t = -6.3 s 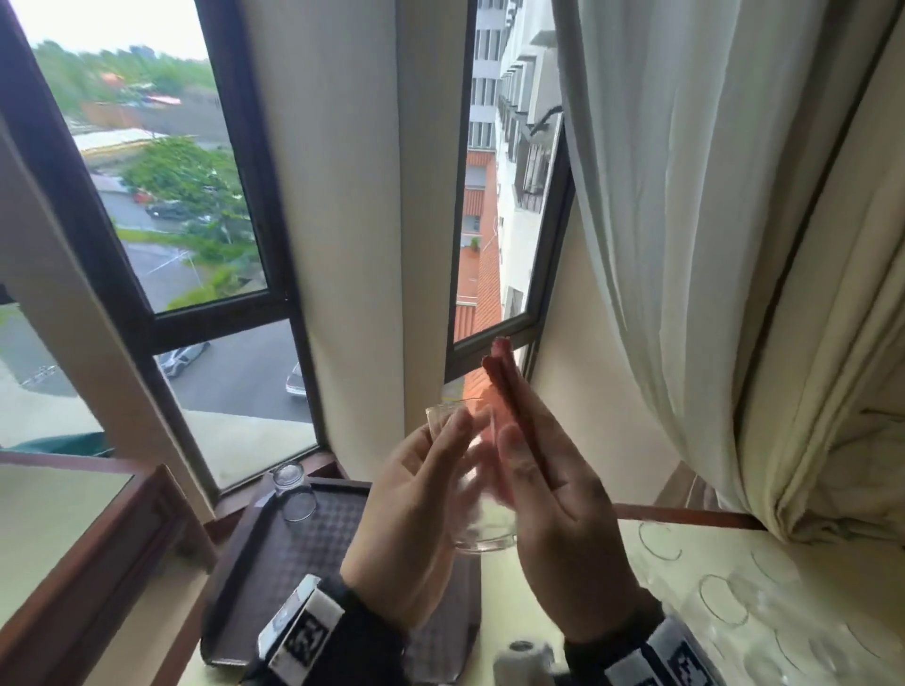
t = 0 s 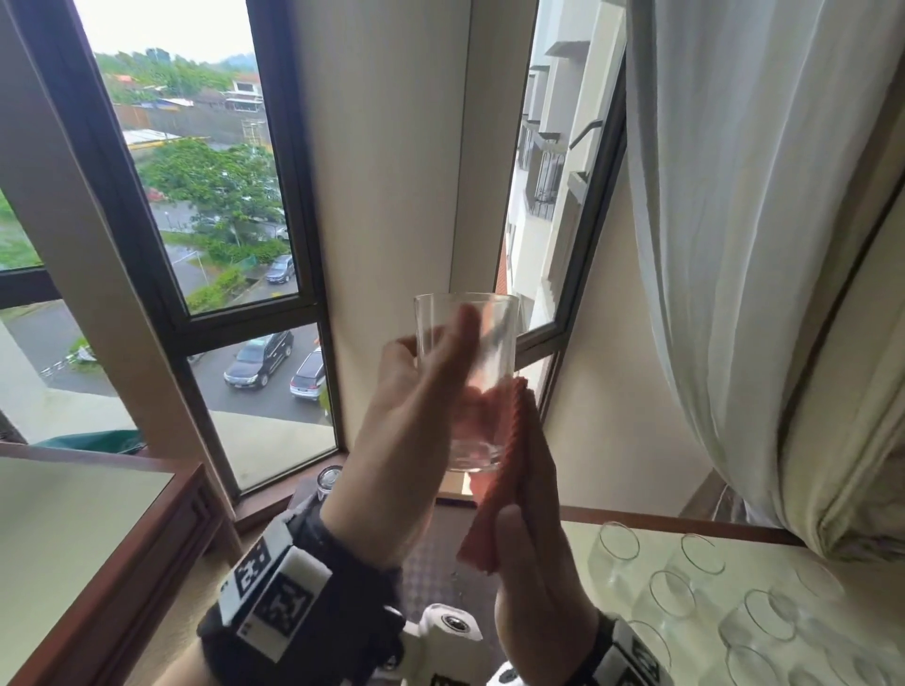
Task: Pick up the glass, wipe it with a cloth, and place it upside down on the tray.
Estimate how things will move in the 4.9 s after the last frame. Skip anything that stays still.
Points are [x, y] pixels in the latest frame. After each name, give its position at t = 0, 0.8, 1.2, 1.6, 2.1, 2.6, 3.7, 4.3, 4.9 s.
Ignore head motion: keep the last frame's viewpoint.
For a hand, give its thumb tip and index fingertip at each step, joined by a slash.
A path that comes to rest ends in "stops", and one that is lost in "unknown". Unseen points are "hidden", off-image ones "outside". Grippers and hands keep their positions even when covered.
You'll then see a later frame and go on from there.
clear drinking glass: [468, 380] [510, 426] [517, 424] [474, 394] [493, 410] [474, 392] [493, 399] [487, 396] [518, 410]
red textured cloth: [498, 464] [554, 386] [551, 409] [507, 460] [514, 461] [493, 480] [517, 440] [521, 390] [551, 373]
left hand: [480, 325]/[475, 342] [510, 378]/[510, 377] [507, 386]/[513, 380] [520, 361]/[464, 355] [466, 360]/[497, 379] [442, 341]/[479, 362] [464, 362]/[494, 364] [462, 353]/[492, 355] [545, 385]/[508, 382]
right hand: [512, 488]/[506, 406] [534, 407]/[592, 316] [544, 416]/[570, 337] [521, 459]/[527, 380] [522, 494]/[521, 405] [521, 491]/[516, 385] [463, 491]/[431, 462] [536, 395]/[535, 323] [528, 427]/[565, 335]

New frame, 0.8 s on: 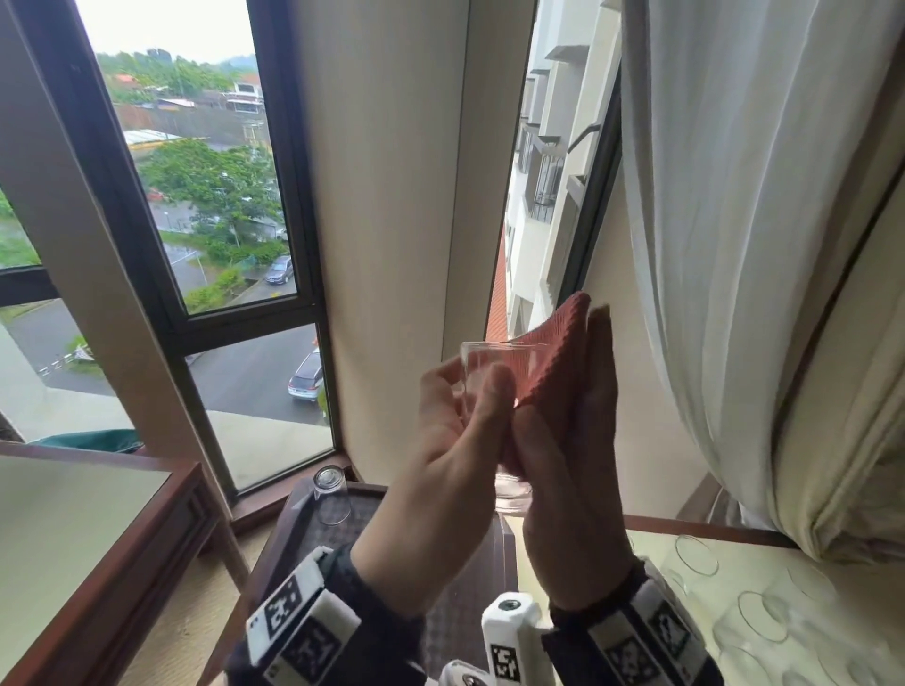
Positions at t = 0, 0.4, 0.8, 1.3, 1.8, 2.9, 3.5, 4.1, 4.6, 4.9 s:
clear drinking glass: [502, 424] [509, 423] [467, 393] [485, 408] [466, 390] [485, 397] [479, 395] [510, 408] [501, 391] [457, 361]
red textured cloth: [544, 385] [542, 407] [499, 458] [506, 458] [483, 476] [508, 437] [513, 388] [543, 373] [537, 365] [488, 393]
left hand: [501, 377]/[503, 376] [498, 385]/[506, 379] [512, 360]/[458, 355] [458, 359]/[490, 378] [435, 340]/[472, 361] [457, 361]/[487, 364] [454, 351]/[485, 355] [535, 384]/[501, 382] [496, 370]/[502, 366] [431, 317]/[455, 323]
right hand: [525, 405]/[583, 316] [534, 414]/[561, 337] [511, 456]/[519, 379] [511, 490]/[513, 404] [510, 486]/[507, 384] [454, 487]/[423, 458] [527, 393]/[527, 323] [521, 427]/[557, 335] [534, 394]/[566, 323] [491, 442]/[491, 354]

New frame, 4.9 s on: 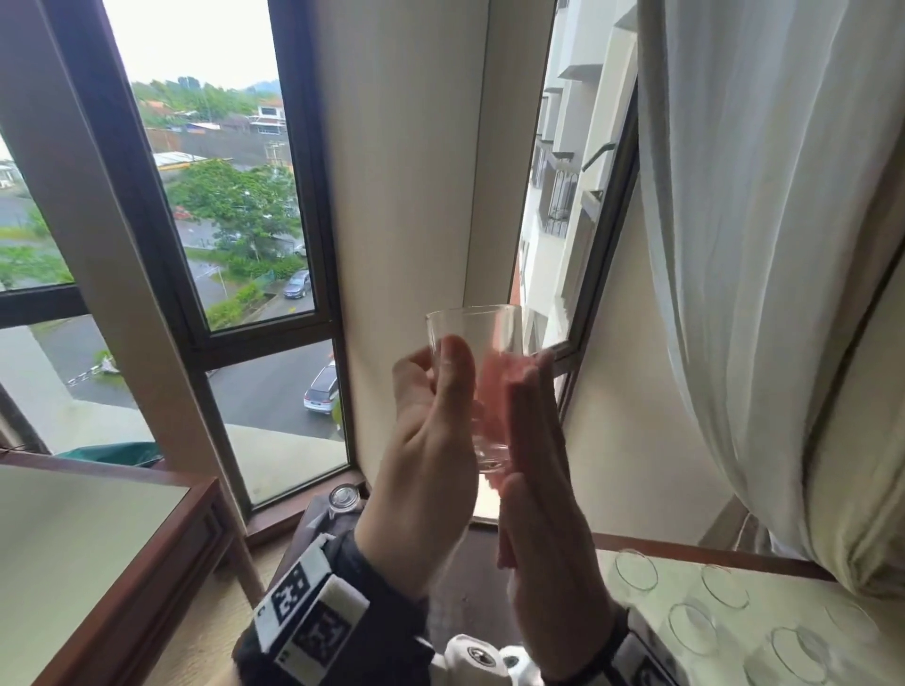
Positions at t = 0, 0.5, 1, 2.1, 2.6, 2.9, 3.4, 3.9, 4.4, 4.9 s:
clear drinking glass: [477, 389] [477, 375] [517, 419] [471, 378] [508, 420] [498, 409] [493, 407] [483, 385] [497, 412] [498, 411]
red textured cloth: [509, 424] [491, 436] [558, 388] hidden hidden [526, 441] [529, 440] [531, 461] [538, 416] [543, 390]
left hand: [452, 347]/[475, 350] [456, 331]/[470, 339] [501, 382]/[526, 393] [454, 335]/[456, 331] [510, 410]/[509, 388] [471, 379]/[496, 371] [454, 373]/[476, 348] [455, 344]/[471, 326] [489, 379]/[524, 373] [488, 374]/[489, 354]
right hand: [513, 474]/[512, 384] [506, 475]/[494, 392] [557, 409]/[563, 321] unknown

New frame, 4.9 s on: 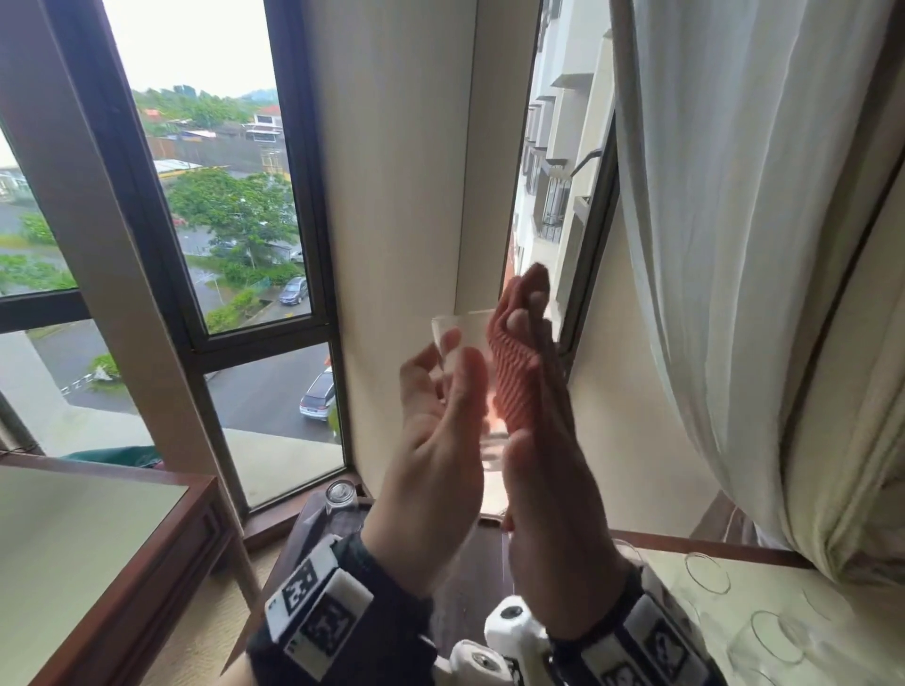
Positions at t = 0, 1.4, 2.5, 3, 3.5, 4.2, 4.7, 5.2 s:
clear drinking glass: [479, 392] [485, 385] [488, 394] [470, 380] [452, 366] [509, 405] [473, 375] [449, 371]
red textured cloth: [513, 365] hidden [529, 366] [514, 381] [499, 395] [545, 350] [518, 381] [498, 399]
left hand: [468, 356]/[472, 343] [471, 365]/[487, 344] [531, 386]/[480, 366] unknown

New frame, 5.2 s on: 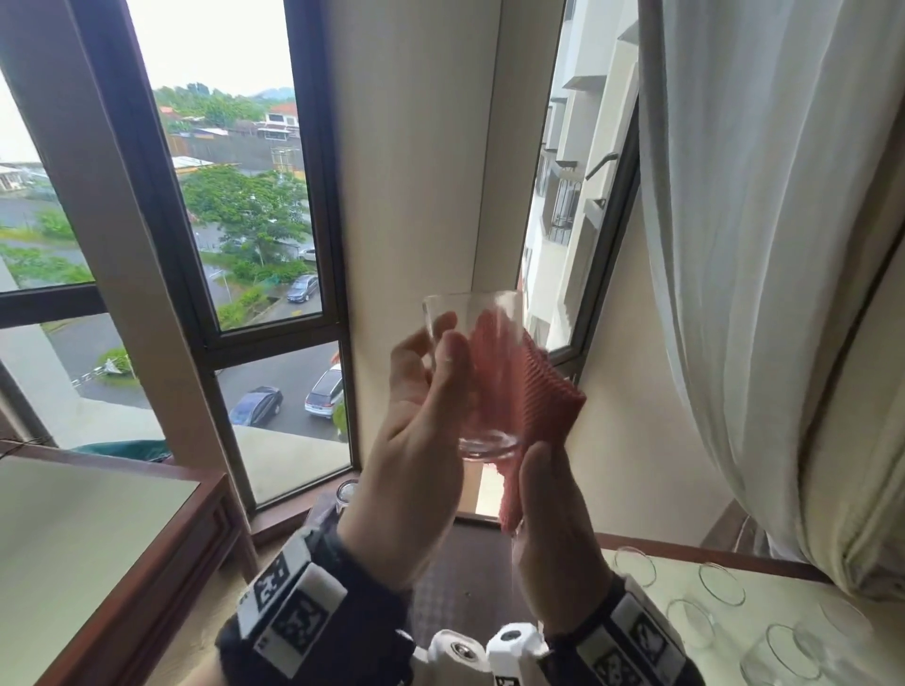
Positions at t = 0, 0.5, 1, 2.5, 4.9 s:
clear drinking glass: [477, 376] [452, 352] [454, 355] [504, 385] [477, 359]
red textured cloth: [527, 406] [502, 421] [492, 375] [570, 332] [528, 387]
left hand: [453, 358]/[475, 339] [477, 308]/[491, 325] [424, 326]/[471, 327] [500, 364]/[515, 360] [440, 321]/[471, 306]
right hand: [486, 467]/[482, 423] [488, 472]/[460, 396] [492, 447]/[474, 354] [519, 403]/[519, 333] [528, 456]/[473, 391]

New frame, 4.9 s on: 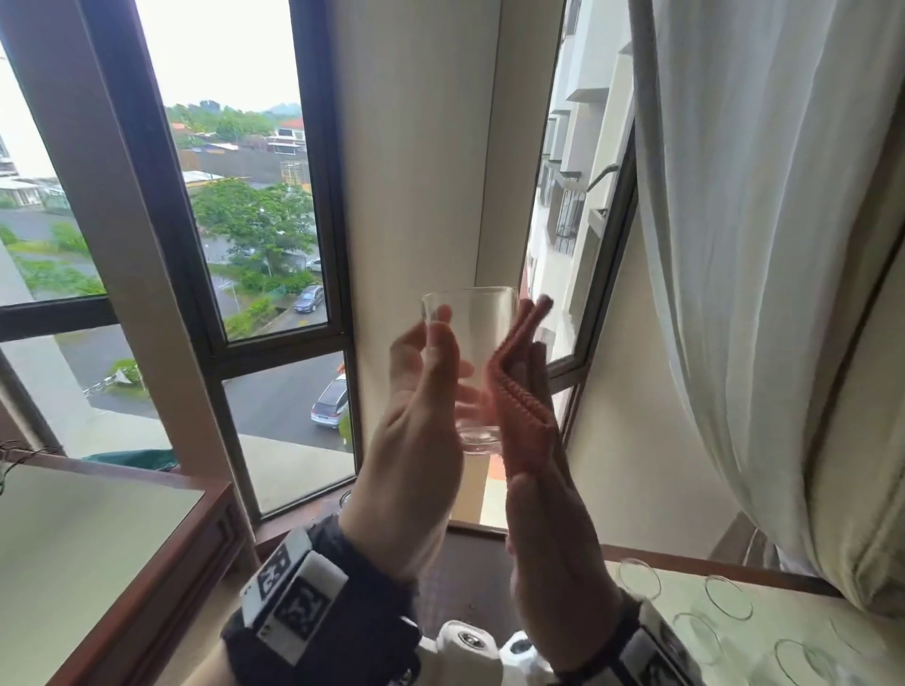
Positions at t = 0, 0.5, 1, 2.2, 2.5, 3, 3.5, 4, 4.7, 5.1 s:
clear drinking glass: [471, 369] [442, 336] [509, 406] [463, 397] [440, 410] [465, 437] [530, 468] [555, 471] [541, 465] [552, 473]
red textured cloth: [519, 396] [481, 409] [575, 348] [483, 466] [512, 429] [530, 436] [565, 426] [593, 428] [611, 446] [605, 430]
left hand: [434, 332]/[465, 317] [399, 283]/[439, 286] [477, 371]/[517, 376] [499, 437]/[456, 355] [439, 462]/[394, 373] [482, 499]/[425, 419] [537, 526]/[487, 432] [565, 535]/[507, 443] [584, 545]/[504, 459] [599, 527]/[558, 471]
right hand: [518, 463]/[467, 400] [477, 494]/[452, 404] [558, 401]/[531, 326] [518, 452]/[476, 435] [559, 442]/[519, 407] [575, 419]/[511, 433] [634, 402]/[562, 427] [660, 408]/[594, 432] [673, 446]/[601, 421] [633, 481]/[605, 417]

